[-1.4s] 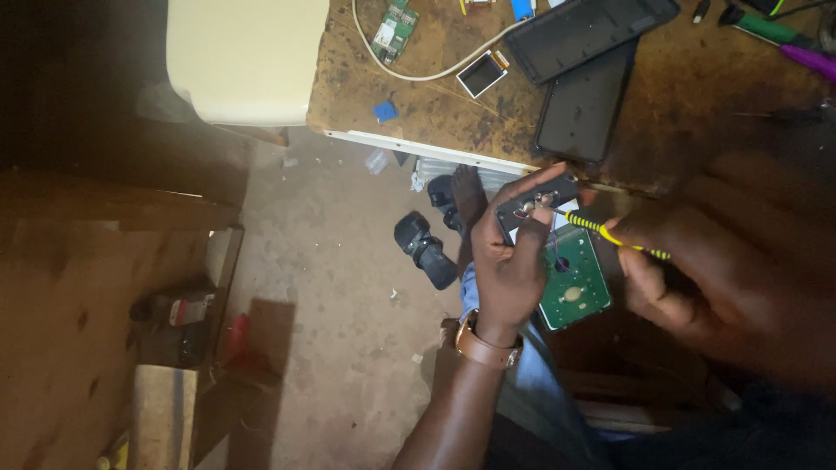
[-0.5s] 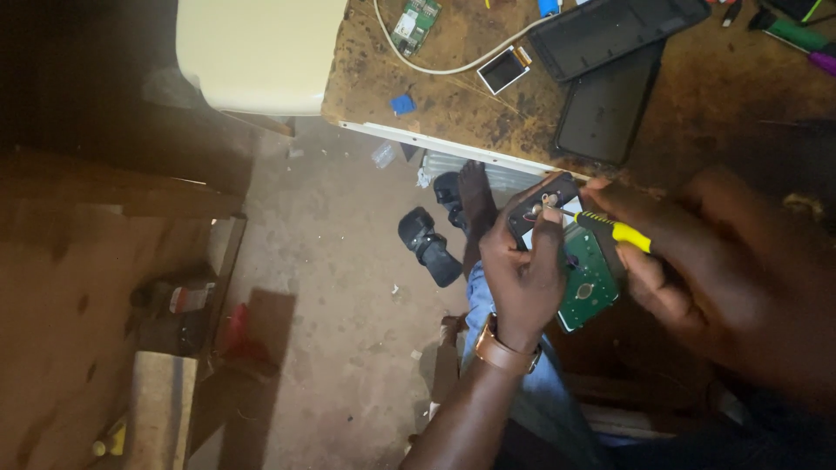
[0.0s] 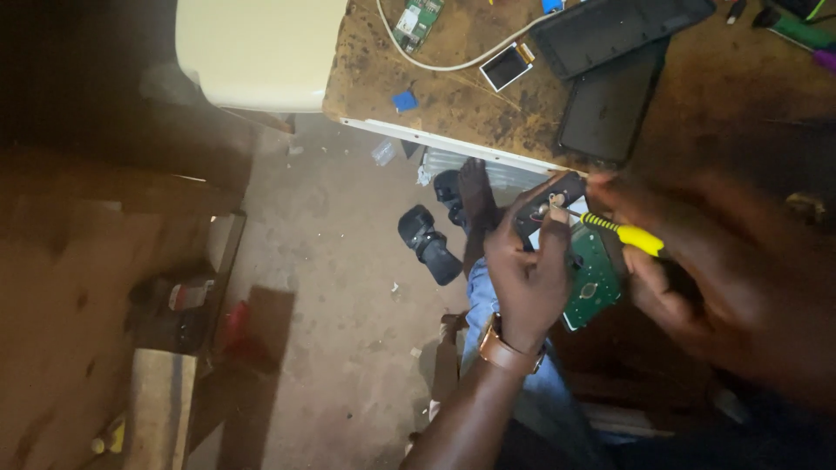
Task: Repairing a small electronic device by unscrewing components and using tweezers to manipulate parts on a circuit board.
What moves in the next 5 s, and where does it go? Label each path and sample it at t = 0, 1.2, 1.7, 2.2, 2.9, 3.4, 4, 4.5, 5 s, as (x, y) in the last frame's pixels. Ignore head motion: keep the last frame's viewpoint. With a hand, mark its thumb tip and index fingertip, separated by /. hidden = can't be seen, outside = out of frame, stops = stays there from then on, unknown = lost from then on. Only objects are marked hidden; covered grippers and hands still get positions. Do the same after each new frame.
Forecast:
yellow and black screwdriver: (637, 238) (634, 232) (638, 224) (657, 215) (649, 228) (711, 218) (749, 228) (719, 231) (624, 242)
left hand: (553, 207)/(564, 185) (547, 207)/(558, 183) (547, 209)/(555, 184) (554, 210)/(560, 182) (569, 203)/(579, 171) (583, 210)/(583, 167) (563, 209)/(593, 170) (576, 213)/(592, 173) (547, 219)/(584, 186)
right hand: (635, 260)/(601, 179) (628, 269)/(595, 161) (625, 240)/(610, 160) (617, 230)/(620, 148) (620, 241)/(613, 180) (674, 218)/(689, 153) (710, 223)/(684, 195) (679, 229)/(648, 184) (614, 254)/(573, 196)

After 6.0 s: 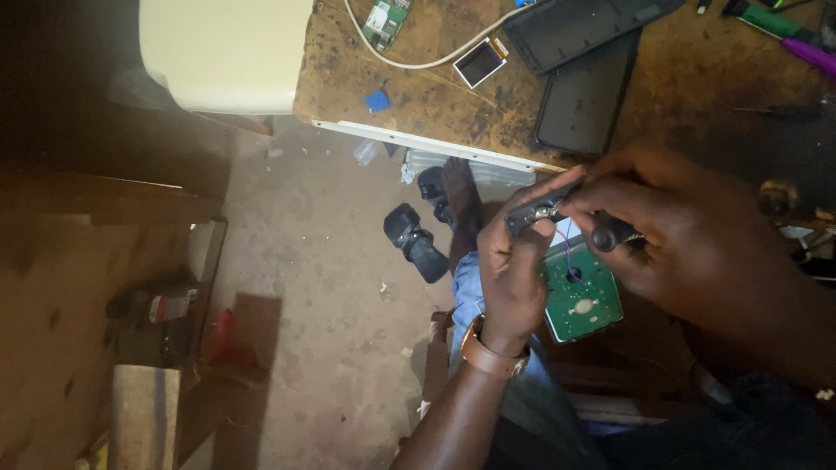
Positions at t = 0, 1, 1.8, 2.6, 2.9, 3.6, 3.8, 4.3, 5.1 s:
yellow and black screwdriver: (611, 236) (611, 246) (624, 249) (632, 244) (618, 256) (609, 255) (611, 255) (617, 255) (667, 267)
left hand: (550, 218)/(572, 174) (556, 236)/(576, 190) (553, 232)/(571, 189) (564, 231)/(575, 184) (534, 239)/(573, 182) (529, 239)/(570, 181) (532, 238)/(571, 176) (552, 228)/(569, 179) (550, 223)/(567, 180)
right hand: (587, 236)/(576, 199) (581, 257)/(574, 224) (613, 253)/(573, 207) (592, 235)/(577, 206) (581, 259)/(563, 205) (581, 257)/(562, 202) (590, 258)/(568, 207) (618, 257)/(574, 207) (609, 251)/(572, 244)

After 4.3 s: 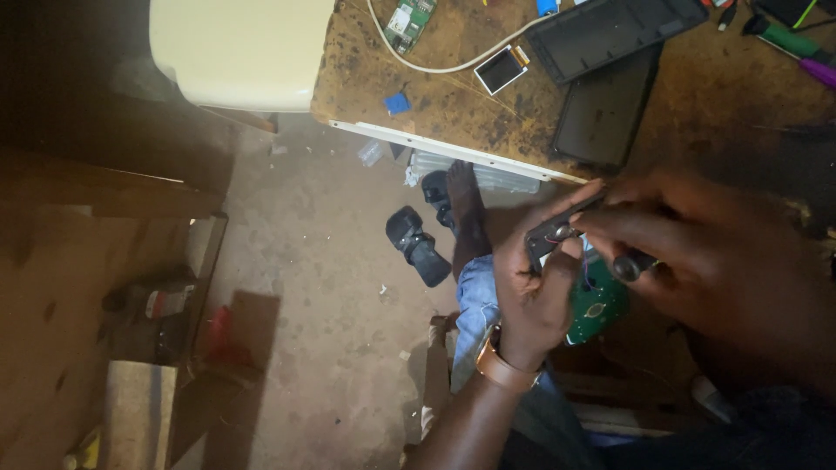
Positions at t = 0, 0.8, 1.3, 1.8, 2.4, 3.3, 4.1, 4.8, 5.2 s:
yellow and black screwdriver: (634, 265) (681, 279) (664, 290) (634, 273) (642, 259) (652, 250) (651, 240) hidden hidden
left hand: (575, 237)/(591, 188) (573, 231)/(588, 189) (569, 227)/(582, 187) (565, 228)/(576, 188) (562, 227)/(568, 185) (570, 228)/(581, 186) (537, 227)/(570, 172) (529, 208)/(584, 187) (535, 204)/(592, 180)
right hand: (633, 267)/(592, 216) (622, 261)/(585, 253) (679, 306)/(646, 264) (642, 300)/(603, 250) (645, 317)/(610, 246) (665, 308)/(631, 237) (657, 261)/(642, 205) unknown

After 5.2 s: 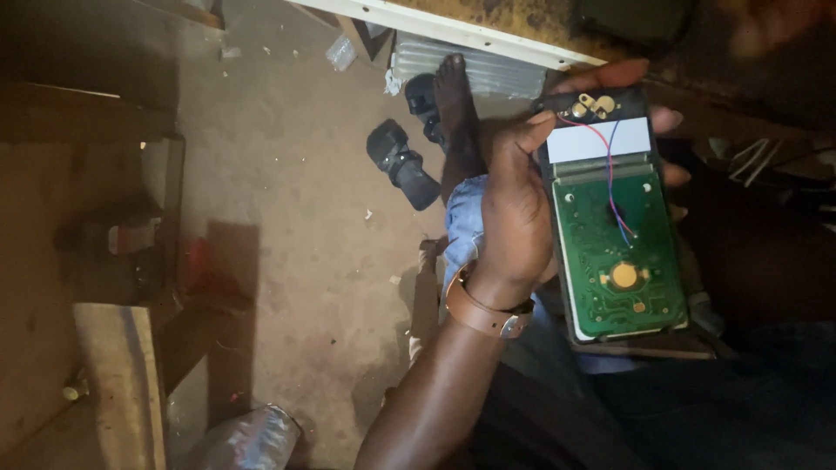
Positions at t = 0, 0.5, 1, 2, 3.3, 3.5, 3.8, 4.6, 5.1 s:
opened black device with green circuit board: (614, 213) (605, 231) (606, 230) (615, 223) stops
yellow and black screwdriver: hidden (663, 109) (650, 116) (646, 128) (746, 173) (747, 175) (747, 180) (771, 185) (747, 165)
left hand: (551, 117)/(636, 78) (574, 178)/(550, 133) (569, 176)/(551, 135) (579, 174)/(559, 128) (644, 140)/(681, 86) (642, 141)/(681, 85) (639, 146)/(677, 87) (610, 160)/(666, 77) (617, 151)/(666, 77)

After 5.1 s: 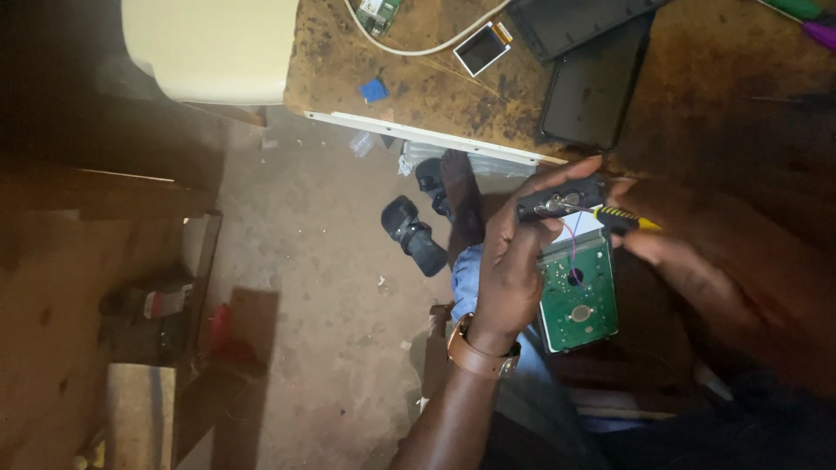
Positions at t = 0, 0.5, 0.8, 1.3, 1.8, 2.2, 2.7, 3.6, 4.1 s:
yellow and black screwdriver: (644, 225) (658, 233) (648, 229) (648, 232) (659, 235) (656, 237) (730, 145) (808, 48) (808, 48)
left hand: (563, 217)/(593, 168) (566, 224)/(596, 168) (565, 226)/(597, 169) (570, 219)/(597, 172) (572, 221)/(600, 171) (551, 193)/(593, 169) (546, 204)/(568, 162) (576, 221)/(580, 162) (539, 216)/(590, 159)
right hand: (641, 263)/(607, 192) (651, 261)/(621, 199) (654, 255)/(619, 198) (635, 261)/(606, 187) (657, 253)/(630, 209) (643, 264)/(618, 198) unknown

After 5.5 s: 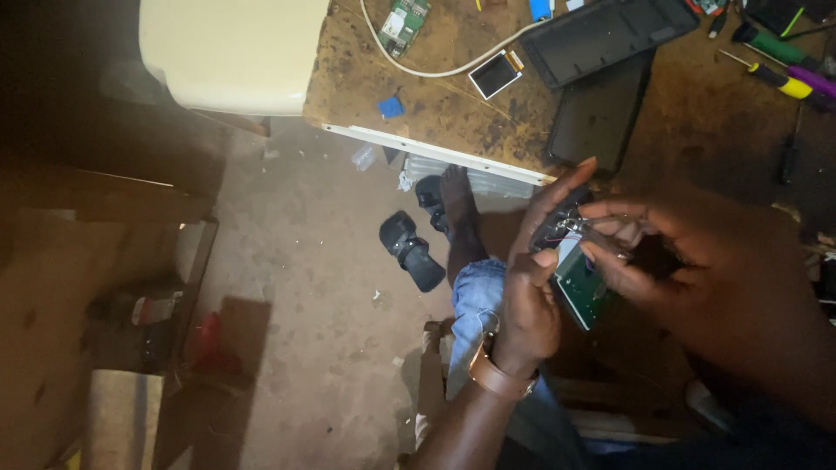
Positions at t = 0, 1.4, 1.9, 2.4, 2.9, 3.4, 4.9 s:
opened black device with green circuit board: (577, 258) (571, 255) (566, 247) (571, 251) (577, 259) (586, 283) (578, 249)
left hand: (552, 248)/(585, 172) (560, 260)/(594, 177) (555, 256)/(584, 169) (566, 265)/(597, 179) (569, 265)/(598, 183) (559, 259)/(613, 188) (588, 257)/(598, 175)
right hand: (589, 260)/(590, 212) (600, 273)/(588, 229) (589, 273)/(583, 223) (592, 277)/(584, 226) (609, 278)/(589, 230) (618, 278)/(594, 223) (587, 270)/(588, 230)

